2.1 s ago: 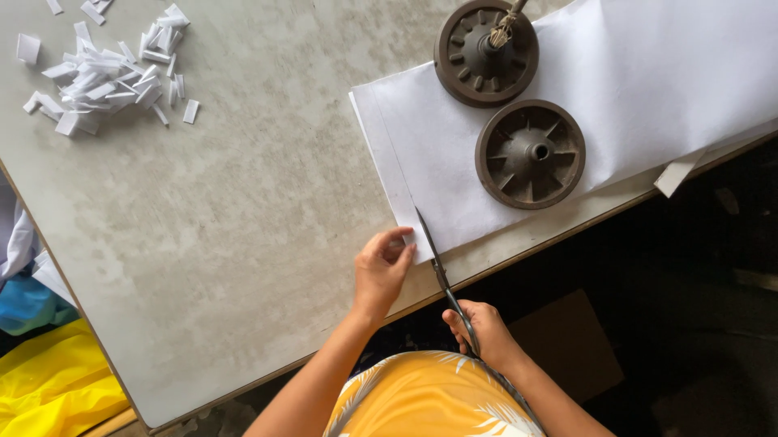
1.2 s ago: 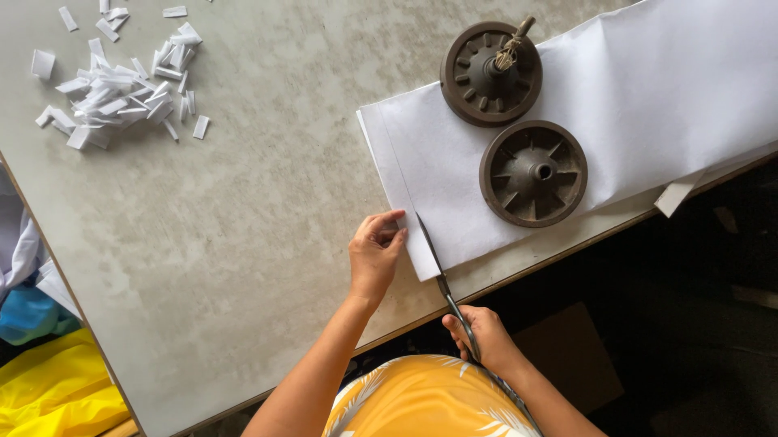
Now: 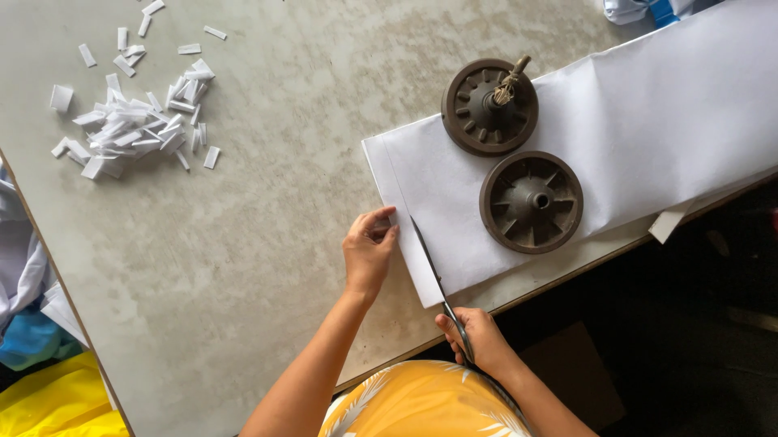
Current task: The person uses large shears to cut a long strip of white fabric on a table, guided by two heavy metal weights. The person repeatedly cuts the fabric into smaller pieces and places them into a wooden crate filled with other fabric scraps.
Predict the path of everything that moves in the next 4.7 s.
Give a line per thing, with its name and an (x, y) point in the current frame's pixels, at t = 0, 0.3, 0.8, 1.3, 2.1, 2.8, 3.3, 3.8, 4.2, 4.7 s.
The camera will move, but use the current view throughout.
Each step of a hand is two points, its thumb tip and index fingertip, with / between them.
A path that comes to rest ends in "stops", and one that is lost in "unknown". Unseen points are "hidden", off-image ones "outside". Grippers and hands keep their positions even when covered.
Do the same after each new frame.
large black shears: (445, 303) (444, 301) (438, 283) (434, 273) (425, 248) (420, 233) (415, 215) (409, 202) (393, 237) (261, 229)
narrow white fabric strip: hidden hidden hidden hidden (403, 226) (402, 226) (403, 228) (400, 232) (229, 302) (96, 365)
left hand: (396, 227)/(395, 210) (395, 228)/(395, 211) (395, 227)/(395, 210) (385, 189)/(382, 173) (383, 189)/(382, 171) (372, 162)/(373, 148) (374, 165)/(373, 145) (368, 166)/(367, 145) (219, 237)/(241, 219) (84, 270)/(113, 248)
right hand: (433, 314)/(455, 337) (429, 307)/(449, 328) (423, 289)/(444, 314) (420, 284)/(445, 314) (413, 264)/(447, 280) (409, 248)/(442, 266) (404, 226)/(426, 253) (400, 225)/(422, 251) (425, 277)/(441, 269) (290, 266)/(334, 244)

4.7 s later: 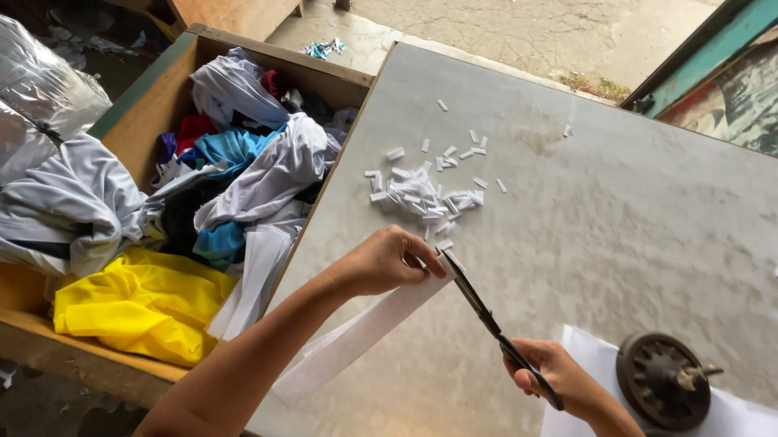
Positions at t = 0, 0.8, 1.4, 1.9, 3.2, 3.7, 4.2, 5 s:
large black shears: (494, 328) (477, 277) (541, 214) (619, 286) (436, 331) hidden hidden outside
narrow white fabric strip: (367, 328) (382, 217) (430, 302) outside (405, 178) (453, 122) (245, 263) (311, 290)
left hand: (417, 274)/(444, 277) (418, 220)/(438, 224) (422, 321)/(426, 315) (391, 383)/(424, 369) (367, 270)/(407, 247) (418, 192)/(437, 173) (243, 303)/(252, 289) (452, 339)/(452, 324)
right hand: (516, 374)/(527, 379) (479, 306)/(496, 314) (509, 252)/(518, 247) (582, 324)/(587, 344) (461, 380)/(468, 381) unknown

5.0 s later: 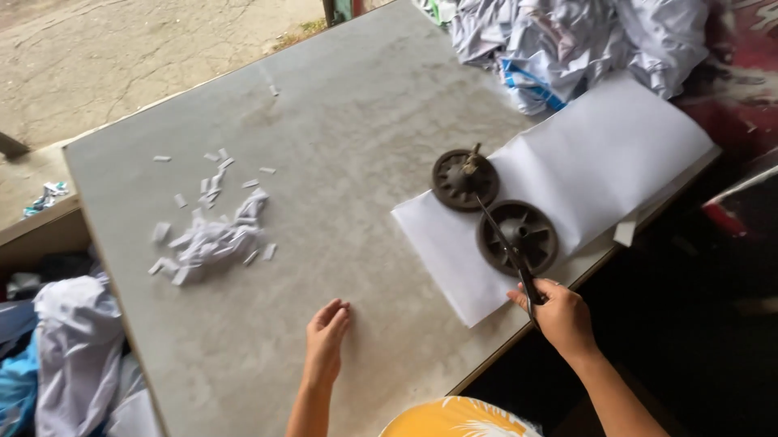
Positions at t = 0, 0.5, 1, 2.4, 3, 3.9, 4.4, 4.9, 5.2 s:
large black shears: (514, 257) (518, 216) (501, 228) (401, 300) (422, 292) (513, 238) (544, 201) (299, 256) (282, 256)
folded white fabric sheet: (565, 188) (587, 173) (566, 179) (410, 245) (406, 250) (403, 273) stops
round metal weight with twine-wrapped stem: (464, 180) (464, 180) (464, 180) (464, 180) (464, 180) (464, 180) (464, 180) (320, 270) (321, 270)
round ribbed metal weight with hollow hub: (517, 239) (509, 245) (503, 248) (422, 294) (441, 286) (521, 239) (555, 213) (552, 221) (552, 221)
left hand: (342, 310)/(337, 299) (439, 237)/(416, 245) (417, 250)/(412, 250) (306, 358)/(283, 340) (401, 340)/(374, 312) (400, 340)/(372, 310) (399, 346)/(369, 316) (346, 338)/(304, 319) (344, 335)/(300, 314)
right hand: (508, 296)/(522, 293) (520, 242)/(536, 219) (503, 246)/(516, 232) (417, 299)/(421, 287) (435, 288)/(442, 280) (522, 238)/(524, 228) (551, 215)/(564, 201) (323, 278)/(330, 250) (307, 270)/(316, 254)

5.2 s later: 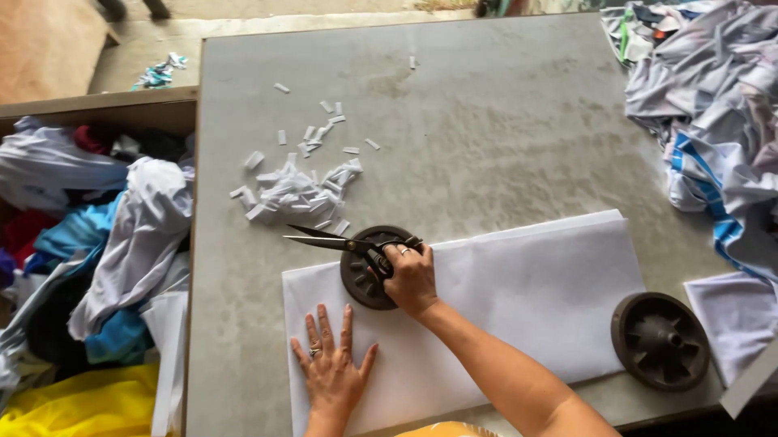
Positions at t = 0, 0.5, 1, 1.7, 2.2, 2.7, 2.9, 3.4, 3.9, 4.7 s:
large black shears: (356, 245) (415, 303) (499, 251) (706, 275) (698, 270) stops
round metal weight with twine-wrapped stem: (381, 267) (436, 315) (488, 276) (485, 278) (483, 275) (542, 248) (576, 237) (593, 228) (527, 299) (440, 274)
left hand: (377, 347)/(347, 308) (377, 346)/(349, 306) (373, 344)/(349, 305) (362, 331)/(353, 300) (431, 323)/(418, 283) (430, 320)/(418, 280) (431, 322)/(418, 280) (432, 319)/(419, 278) (417, 311)/(417, 279) (402, 304)/(394, 276)
right hand: (371, 266)/(386, 255) (437, 311)/(444, 305) (492, 279)/(517, 273) (681, 303)/(699, 304) (473, 293)/(483, 262) (541, 245)/(539, 233) (577, 232)/(575, 220) (597, 210)/(602, 212) (538, 289)/(543, 293) (438, 261)/(436, 261)

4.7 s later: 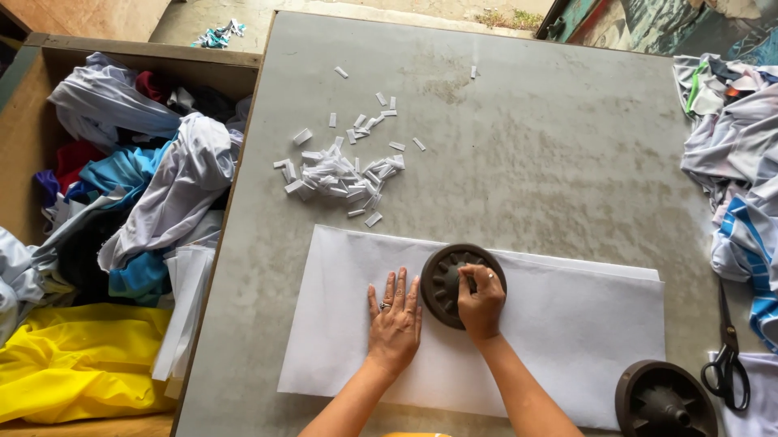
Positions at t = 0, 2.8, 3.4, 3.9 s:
thin dark pen: hidden hidden (346, 360) (514, 360)
left hand: (419, 307)/(417, 278) (307, 358)/(309, 328) (300, 375)/(303, 336) (300, 387)/(300, 349)
right hand: (464, 272)/(463, 272) (615, 407)/(615, 376) (367, 397)/(360, 359) (515, 389)/(534, 370)

